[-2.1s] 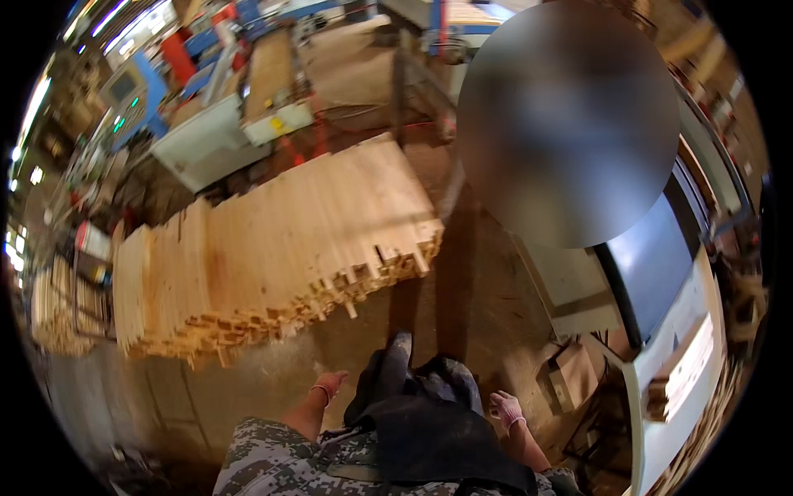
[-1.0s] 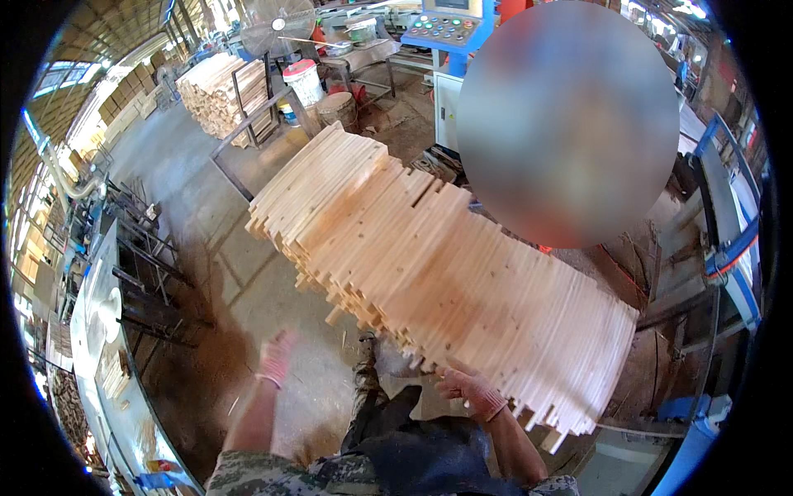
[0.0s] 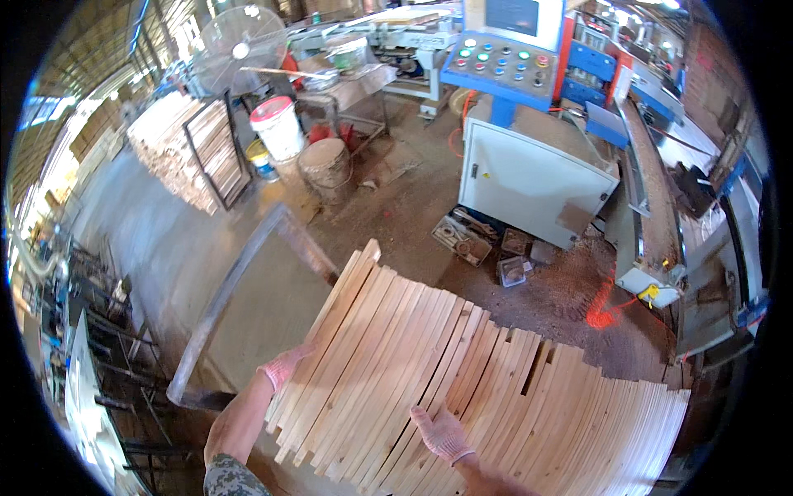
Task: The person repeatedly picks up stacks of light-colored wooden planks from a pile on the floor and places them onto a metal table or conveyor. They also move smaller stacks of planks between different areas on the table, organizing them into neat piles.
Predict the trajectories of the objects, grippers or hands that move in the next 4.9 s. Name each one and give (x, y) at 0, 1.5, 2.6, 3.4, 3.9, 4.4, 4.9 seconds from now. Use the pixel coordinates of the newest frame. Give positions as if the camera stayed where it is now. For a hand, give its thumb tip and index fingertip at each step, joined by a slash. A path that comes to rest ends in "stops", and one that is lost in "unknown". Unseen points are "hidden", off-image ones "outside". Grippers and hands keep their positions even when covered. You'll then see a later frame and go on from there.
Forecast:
wide stack of light wooden planks: (372, 370) (414, 418) hidden hidden hidden hidden hidden
left hand: (315, 347)/(310, 345) (337, 421)/(339, 404) unknown
right hand: (412, 410)/(444, 399) (447, 480)/(459, 486) unknown

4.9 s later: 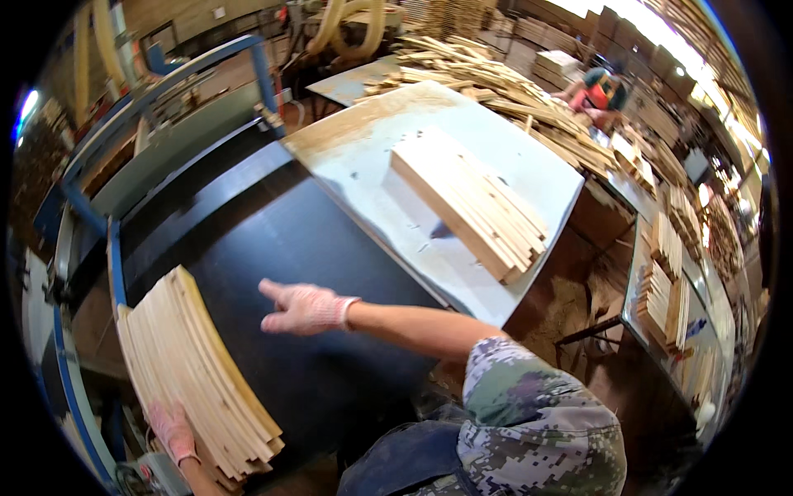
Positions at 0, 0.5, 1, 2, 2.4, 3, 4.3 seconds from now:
wide stack of light wooden planks: (198, 372) (290, 383) stops
narrow stack of light wooden planks: (468, 205) (465, 205) (439, 217) (348, 265) stops
left hand: (176, 406)/(153, 400) (436, 298)/(411, 274) (478, 290)/(429, 268) (471, 440)/(467, 442) (551, 455)/(554, 450) outside outside
right hand: (272, 322)/(274, 277) (481, 180)/(491, 193) (450, 215)/(450, 214) (486, 324)/(469, 315) (528, 368)/(522, 368) outside outside

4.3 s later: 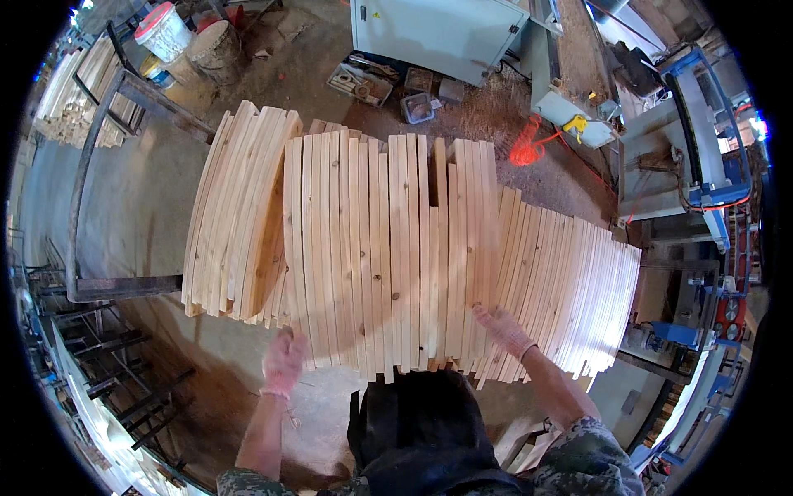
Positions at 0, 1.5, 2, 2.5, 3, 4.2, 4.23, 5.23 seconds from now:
wide stack of knotty wooden planks: (390, 254) (427, 324) (576, 379) (590, 459) (606, 479) (628, 459) (628, 460) (612, 490)
left hand: (303, 334)/(297, 326) (331, 320)/(336, 299) (586, 426)/(584, 398) (634, 429)/(629, 425) (647, 461)/(641, 462) (635, 472)/(641, 461) (633, 473)/(640, 463) (614, 494)/(620, 486)
right hand: (476, 308)/(487, 308) (535, 371)/(531, 350) (593, 488)/(604, 460) outside outside (627, 480)/(620, 479) (628, 481)/(621, 479) outside

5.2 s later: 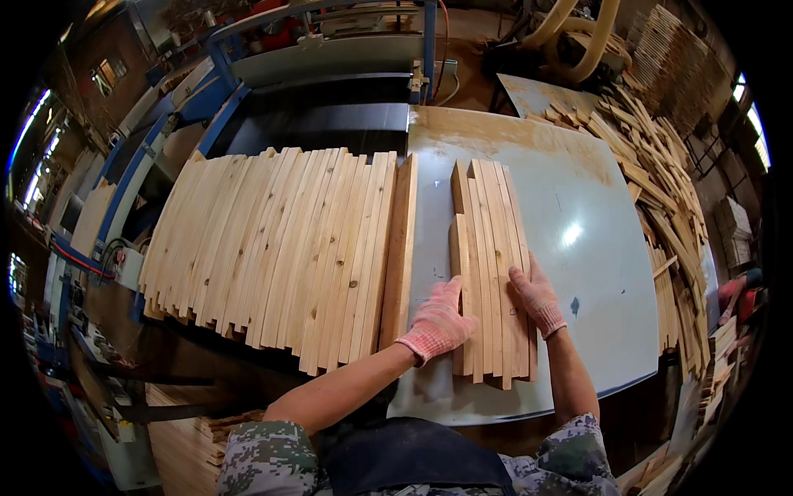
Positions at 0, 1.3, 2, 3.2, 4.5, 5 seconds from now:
left hand: (471, 315)/(460, 283) (137, 268)/(121, 254) (262, 388)/(286, 393) (570, 457)/(566, 452) (671, 433)/(665, 431) (691, 412)/(685, 412)
right hand: (510, 267)/(527, 253) (462, 299)/(485, 264) (452, 295)/(488, 265) (511, 495)/(506, 494) (658, 440)/(652, 442) (697, 414)/(693, 421)

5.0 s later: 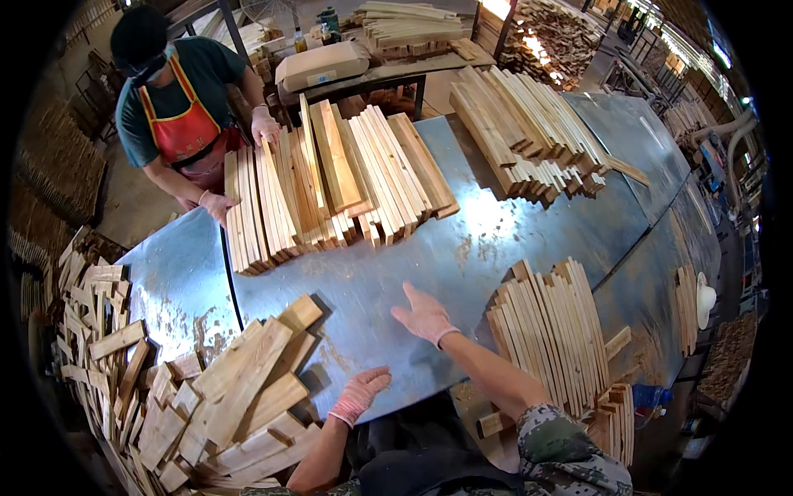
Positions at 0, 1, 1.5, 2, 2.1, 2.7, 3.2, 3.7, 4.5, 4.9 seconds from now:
small bundle of long wooden strips: (332, 155) (321, 156) (319, 164) (365, 257) (384, 271) (526, 375) (584, 442) (625, 445) (595, 456) (591, 447)
left hand: (388, 378)/(386, 370) (316, 270)/(302, 267) (315, 287)/(309, 283) (371, 279)/(375, 278) (384, 290)/(389, 291) (511, 412)/(518, 403) (559, 479)/(560, 463) outside/(556, 482) (396, 430)/(394, 432) (423, 448)/(419, 447)
right hand: (396, 310)/(411, 285) (328, 223)/(346, 189) (333, 232)/(346, 195) (392, 315)/(395, 294) (405, 319)/(403, 301) (528, 433)/(529, 405) (550, 491)/(568, 469) (592, 484)/(614, 469) (593, 463)/(609, 448) (590, 464)/(610, 446)

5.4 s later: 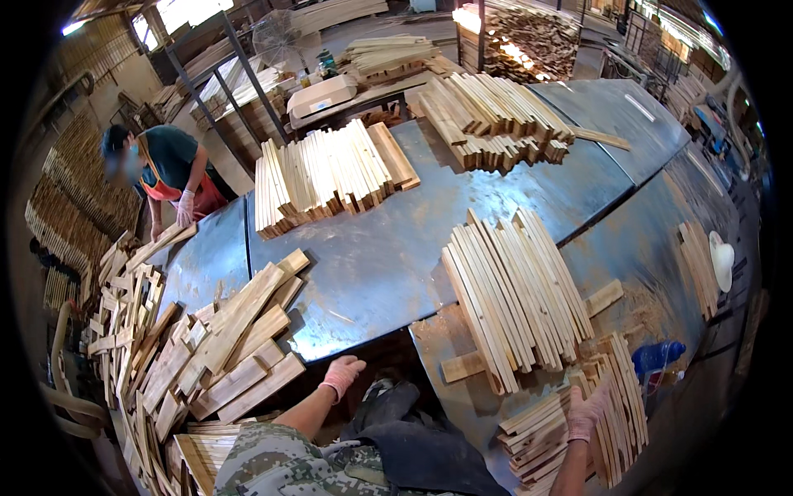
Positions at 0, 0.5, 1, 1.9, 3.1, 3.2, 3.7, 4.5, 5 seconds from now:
small bundle of pale wooden planks: (275, 180) (276, 176) (283, 186) (243, 375) (201, 481) (196, 479) (186, 470) hidden hidden
left hand: (363, 362)/(359, 361) (296, 209)/(277, 213) (295, 210)/(289, 214) (282, 430)/(263, 420) (216, 486)/(203, 482) (210, 485)/(200, 480) (200, 475)/(179, 471) (338, 277)/(331, 275) (326, 231)/(308, 232)
right hand: (575, 393)/(607, 373) (429, 353)/(445, 339) (405, 344)/(421, 330) (279, 407)/(268, 394) (334, 440)/(340, 420) (336, 439)/(342, 419) (330, 439)/(336, 419) (409, 207)/(427, 195) (409, 182)/(424, 181)

